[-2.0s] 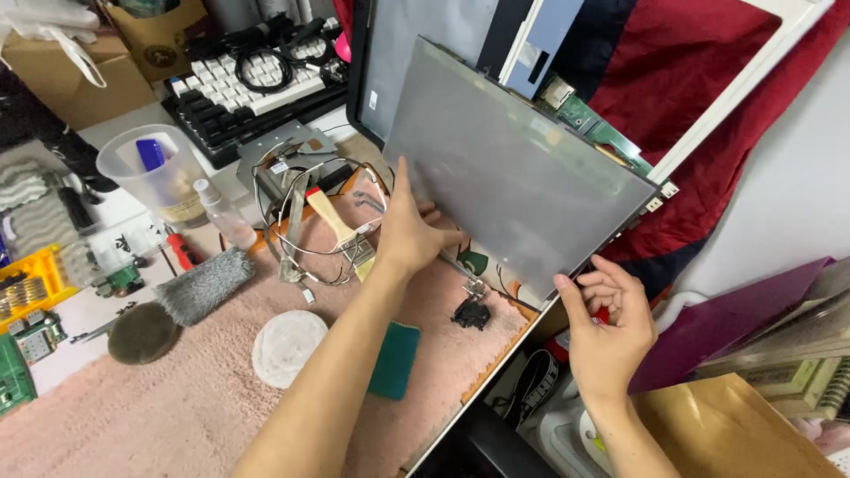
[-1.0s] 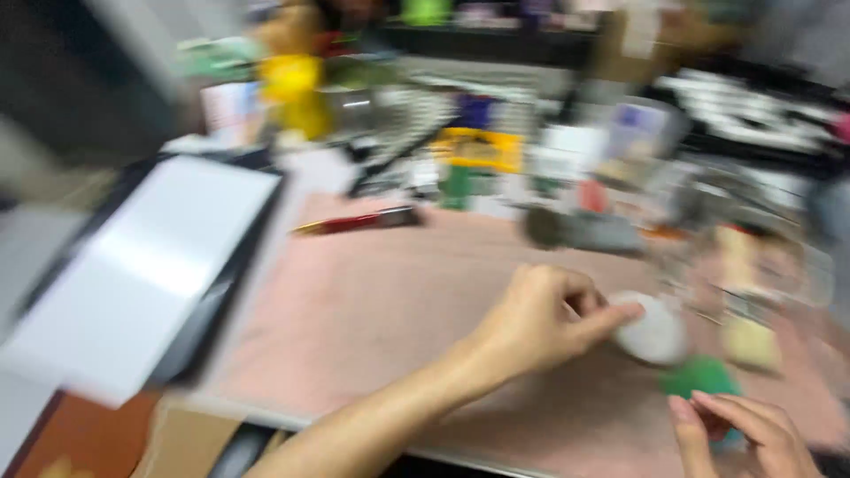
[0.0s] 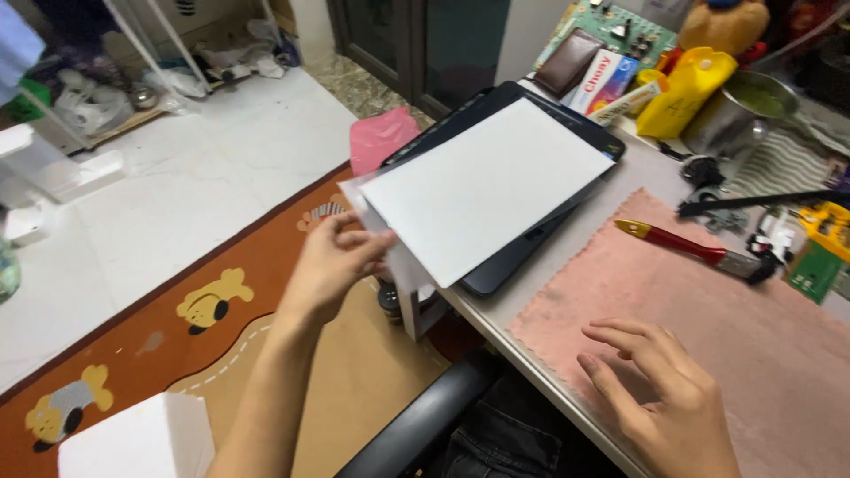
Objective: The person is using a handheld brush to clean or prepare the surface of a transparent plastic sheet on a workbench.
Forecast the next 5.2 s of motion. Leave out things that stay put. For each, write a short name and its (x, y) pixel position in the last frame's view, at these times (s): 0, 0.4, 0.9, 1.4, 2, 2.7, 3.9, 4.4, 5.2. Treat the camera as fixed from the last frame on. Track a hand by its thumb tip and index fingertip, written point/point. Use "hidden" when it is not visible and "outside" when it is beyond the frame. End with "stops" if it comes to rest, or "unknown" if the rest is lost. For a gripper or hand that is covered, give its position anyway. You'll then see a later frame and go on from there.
translucent plastic sheet: (398, 246) (390, 214) (434, 194) (613, 275) (759, 427) hidden (765, 435) (755, 428) (755, 428)
small clear spray bottle: outside outside outside outside outside outside outside (792, 328) (841, 368)
left hand: (392, 234)/(369, 215) (342, 212)/(340, 192) (325, 197)/(327, 169) (468, 244)/(474, 216) (643, 300)/(662, 291) unknown
right hand: (588, 361)/(588, 338) (702, 404)/(704, 382) (688, 405)/(686, 387) outside outside outside outside (767, 331)/(755, 292) (800, 361)/(785, 328)

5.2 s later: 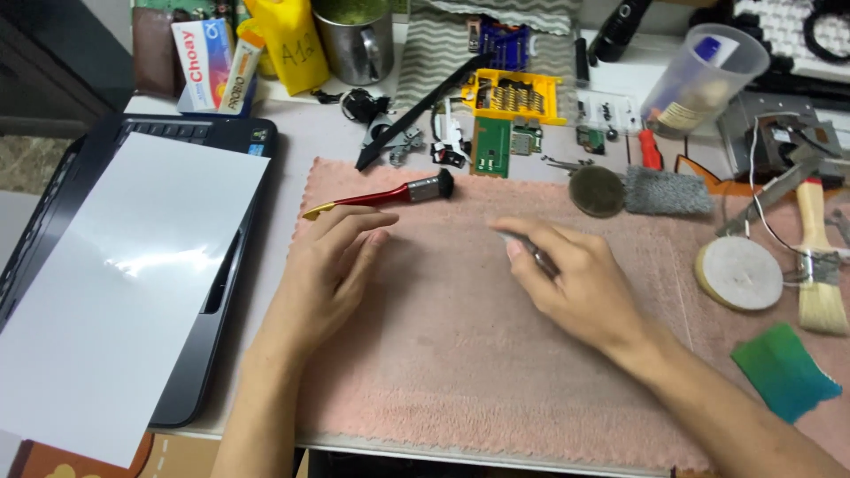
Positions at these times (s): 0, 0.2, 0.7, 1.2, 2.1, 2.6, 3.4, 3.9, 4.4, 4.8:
small clear spray bottle: (529, 250) (519, 290) (592, 267) (661, 303) (718, 316) (664, 335) (737, 137) (720, 145) stops
red and gold handled brush: (379, 197) (379, 197) (379, 197) (379, 197) (379, 197) (379, 197) (379, 197) (390, 191) (516, 208) (428, 168)
left hand: (379, 237)/(396, 222) (378, 237)/(392, 226) (381, 235)/(391, 232) (380, 233)/(389, 237) (373, 235)/(381, 244) (379, 236)/(386, 240) (415, 235)/(420, 222) (401, 195)/(398, 196) (410, 177)/(418, 192) (383, 201)/(381, 199)
right hand: (509, 255)/(489, 228) (506, 291)/(485, 278) (589, 276)/(561, 252) (664, 309)/(634, 284) (726, 331)/(699, 299) (665, 337)/(639, 310) (747, 124)/(763, 103) (612, 183)/(607, 168) (467, 199)/(467, 173) (399, 203)/(404, 194)

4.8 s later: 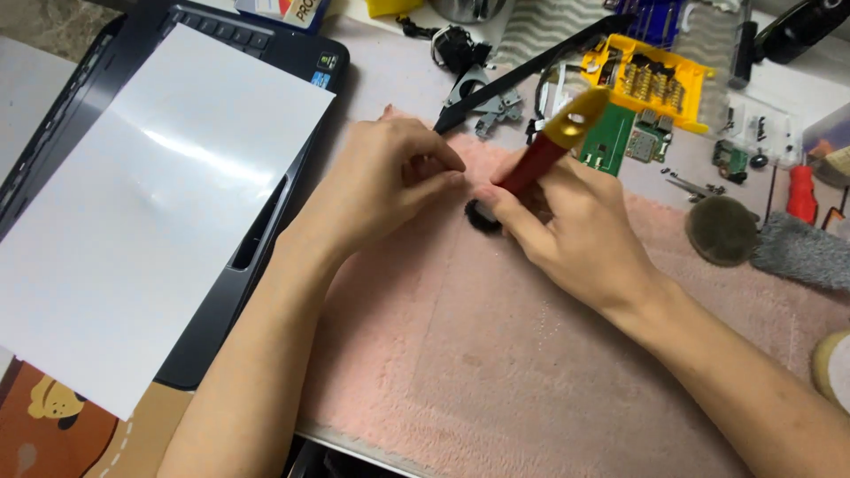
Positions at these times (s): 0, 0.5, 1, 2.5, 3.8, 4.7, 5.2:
red and gold handled brush: (535, 159) (467, 352) (515, 385) (577, 366) (618, 365) (667, 241) (699, 272)
left hand: (459, 181)/(458, 178) (483, 201)/(472, 194) (492, 191)/(475, 193) (481, 159)/(498, 152) (487, 171)/(500, 168) outside/(566, 470) outside
right hand: (485, 195)/(491, 183) (425, 370)/(432, 369) (470, 418)/(466, 406) (521, 415)/(506, 406) (562, 372)/(561, 349) (610, 284)/(599, 280) (635, 291)/(623, 276)

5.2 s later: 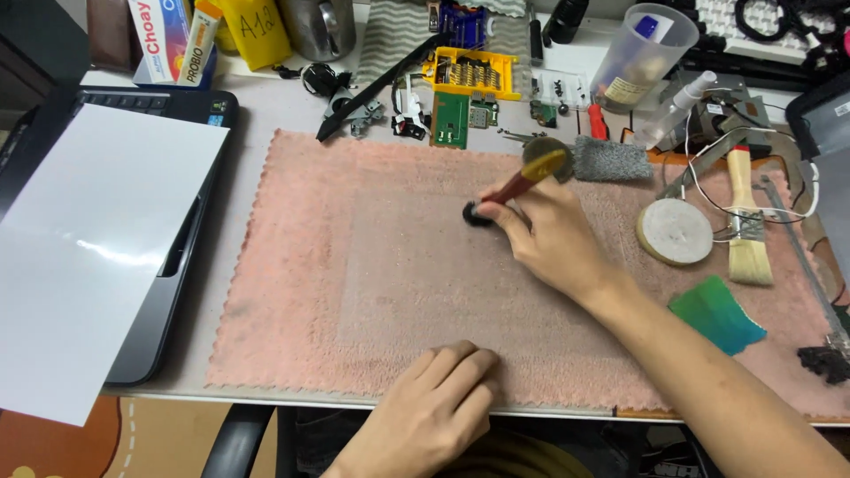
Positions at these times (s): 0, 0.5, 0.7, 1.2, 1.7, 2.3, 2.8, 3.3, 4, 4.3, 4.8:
red and gold handled brush: (518, 183) (570, 334) (560, 317) (556, 156) (582, 261) (608, 261) (608, 178) (650, 331) (657, 173) (666, 228) (695, 327)
left hand: (488, 396)/(486, 385) (486, 395)/(484, 382) (484, 392)/(485, 380) (509, 398)/(504, 377) (541, 402)/(537, 380) (540, 395)/(533, 376) (543, 395)/(534, 376) (547, 400)/(537, 378) (549, 397)/(536, 377) stops
right hand: (484, 212)/(478, 206) (519, 355)/(513, 344) (519, 347)/(512, 334) (518, 183)/(517, 181) (541, 280)/(538, 273) (564, 294)/(554, 287) (566, 198)/(562, 190) (602, 341)/(588, 328) (610, 194)/(602, 192) (620, 237)/(610, 227) (651, 341)/(633, 331)

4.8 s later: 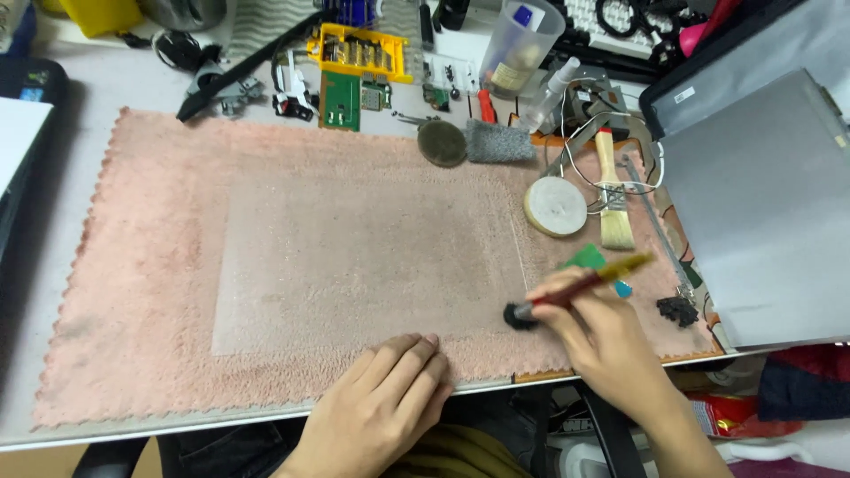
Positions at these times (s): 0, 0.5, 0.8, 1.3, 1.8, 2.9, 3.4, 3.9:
red and gold handled brush: (575, 289) (566, 122) (460, 132) (294, 142) (470, 155) (309, 166) (339, 175) (583, 185)
left hand: (451, 369)/(440, 357) (383, 337)/(386, 315) (210, 223)/(208, 185) (232, 247)/(176, 162) (234, 264)/(203, 171) (233, 276)/(214, 180) stops
right hand: (540, 307)/(526, 300) (518, 135)/(514, 134) (409, 145)/(408, 149) (249, 154)/(257, 182) (427, 166)/(422, 191) (275, 195)/(283, 231) (302, 198)/(298, 212) (537, 195)/(532, 205)

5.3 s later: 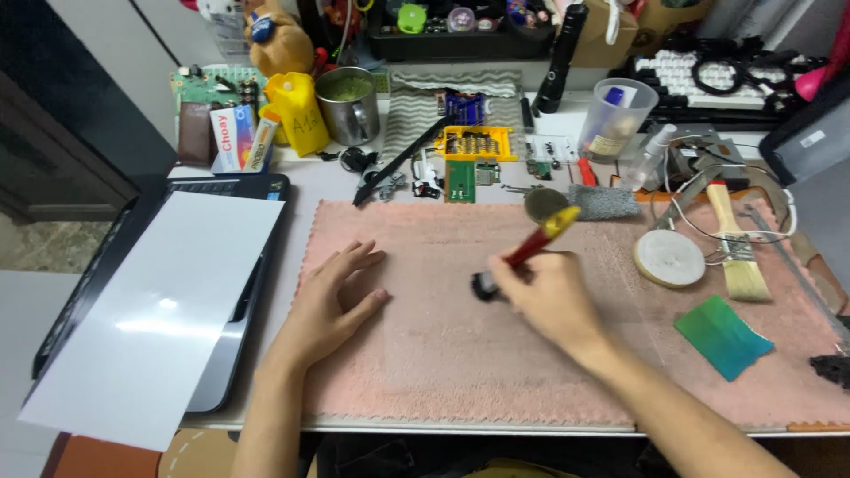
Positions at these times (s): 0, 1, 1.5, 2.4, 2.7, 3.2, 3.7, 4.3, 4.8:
red and gold handled brush: (527, 248) (459, 273) (448, 285) (611, 285) (449, 308) (463, 305) (743, 308) (451, 331) (588, 326)
right hand: (495, 272)/(492, 276) (426, 295)/(424, 296) (416, 299)/(415, 299) (563, 301)/(563, 295) (412, 329)/(410, 328) (425, 324)/(418, 324) (675, 306)/(664, 304) (418, 345)/(423, 377) (537, 332)/(527, 328)

